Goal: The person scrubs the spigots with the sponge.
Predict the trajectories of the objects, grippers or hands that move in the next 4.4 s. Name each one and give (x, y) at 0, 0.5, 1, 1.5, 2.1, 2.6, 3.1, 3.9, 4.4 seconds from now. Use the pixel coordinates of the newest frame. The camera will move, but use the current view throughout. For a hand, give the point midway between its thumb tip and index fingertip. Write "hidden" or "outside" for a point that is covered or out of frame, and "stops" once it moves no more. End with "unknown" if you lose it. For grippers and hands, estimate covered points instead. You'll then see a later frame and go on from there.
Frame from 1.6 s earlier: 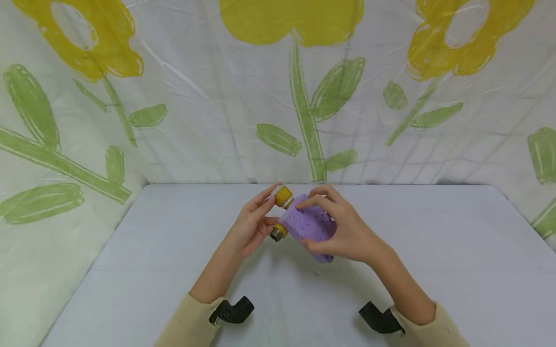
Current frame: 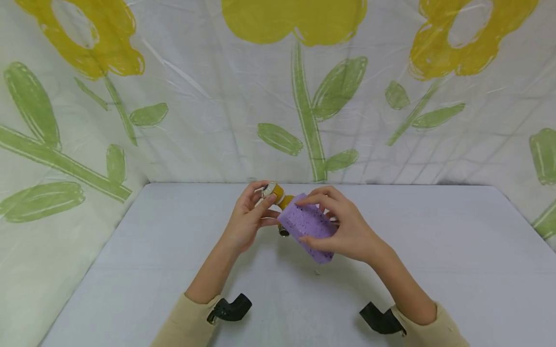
purple sponge: (307, 227) (307, 229) (317, 218) (327, 206) (331, 204) (332, 204) (333, 202) (332, 203) (335, 199)
right hand: (296, 223) (295, 225) (305, 213) (318, 196) (324, 190) (325, 189) (327, 187) (325, 188) (324, 194)

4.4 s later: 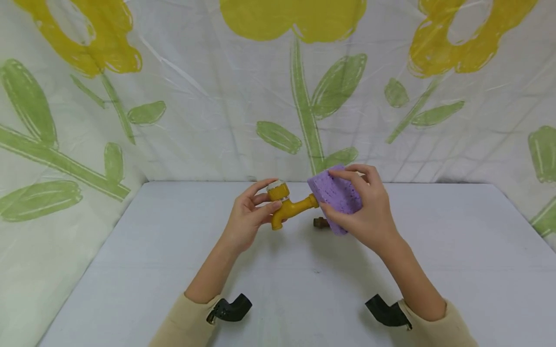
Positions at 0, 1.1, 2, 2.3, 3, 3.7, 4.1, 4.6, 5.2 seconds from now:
purple sponge: (334, 198) (331, 204) (312, 211) (316, 206) (310, 209) (306, 211) (308, 210) (308, 212) (311, 213)
right hand: (324, 192) (320, 197) (303, 208) (305, 206) (300, 212) stops

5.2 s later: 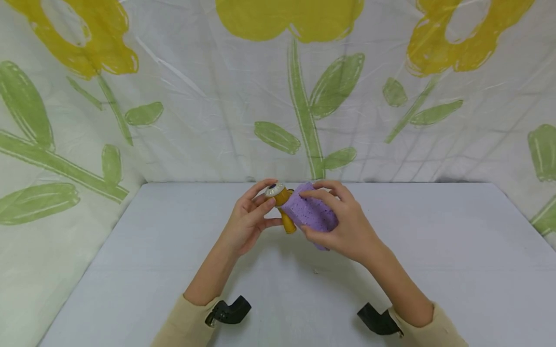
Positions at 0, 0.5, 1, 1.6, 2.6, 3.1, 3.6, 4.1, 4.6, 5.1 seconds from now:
purple sponge: (310, 214) (311, 215) (310, 219) (313, 216) (314, 213) (316, 206) (316, 201) (314, 202) (312, 203) (300, 218)
left hand: (272, 192) (272, 196) (272, 198) (269, 195) (264, 192) (267, 194) (272, 190) (273, 192) (272, 192) (262, 187)
right hand: (299, 214) (300, 214) (297, 218) (300, 214) (303, 209) (309, 197) (313, 189) (316, 190) (314, 191) (300, 205)

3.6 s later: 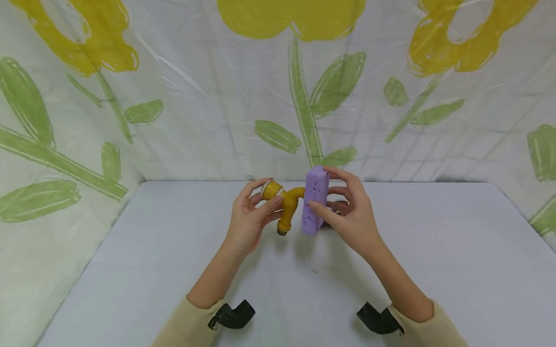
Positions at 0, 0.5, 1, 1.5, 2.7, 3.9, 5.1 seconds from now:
yellow spigot: (288, 203) (290, 204) (289, 202) (281, 196) (284, 196) (286, 197) (281, 195)
purple sponge: (315, 200) (314, 201) (312, 202) (300, 217) (300, 220) (302, 217) (301, 237)
right hand: (313, 189) (316, 189) (314, 191) (300, 205) (298, 206) (302, 203) (295, 220)

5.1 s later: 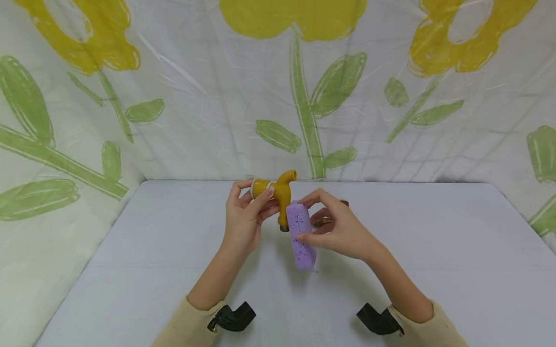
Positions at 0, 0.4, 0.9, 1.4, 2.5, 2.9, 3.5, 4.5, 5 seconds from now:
yellow spigot: (281, 195) (288, 197) (281, 194) (280, 192) (287, 195) (290, 198) (290, 202) (291, 206) (295, 211)
purple sponge: (301, 236) (306, 221) (304, 240) (304, 236) (307, 216) (306, 219) (308, 220) (308, 213) (315, 206)
left hand: (262, 187) (269, 190) (261, 186) (259, 185) (265, 189) (272, 187) (275, 189) (285, 197) (291, 202)
right hand: (296, 219) (303, 205) (296, 226) (297, 221) (308, 201) (305, 201) (302, 202) (305, 199) (313, 192)

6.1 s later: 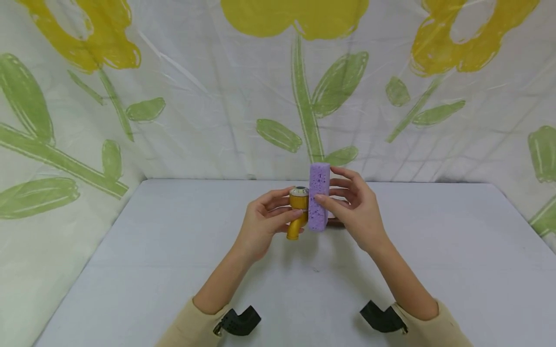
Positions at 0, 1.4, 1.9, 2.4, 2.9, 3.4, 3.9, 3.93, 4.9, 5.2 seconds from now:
purple sponge: (319, 197) (315, 189) (321, 186) (325, 185) (326, 181) (325, 184) (327, 188) (327, 189) (327, 195) (328, 196)
left hand: (293, 202) (292, 201) (291, 201) (291, 200) (295, 204) (293, 209) (292, 206) (293, 206) (288, 203) (284, 194)
right hand: (321, 184) (318, 185) (324, 182) (327, 180) (330, 177) (331, 179) (331, 176) (330, 176) stops

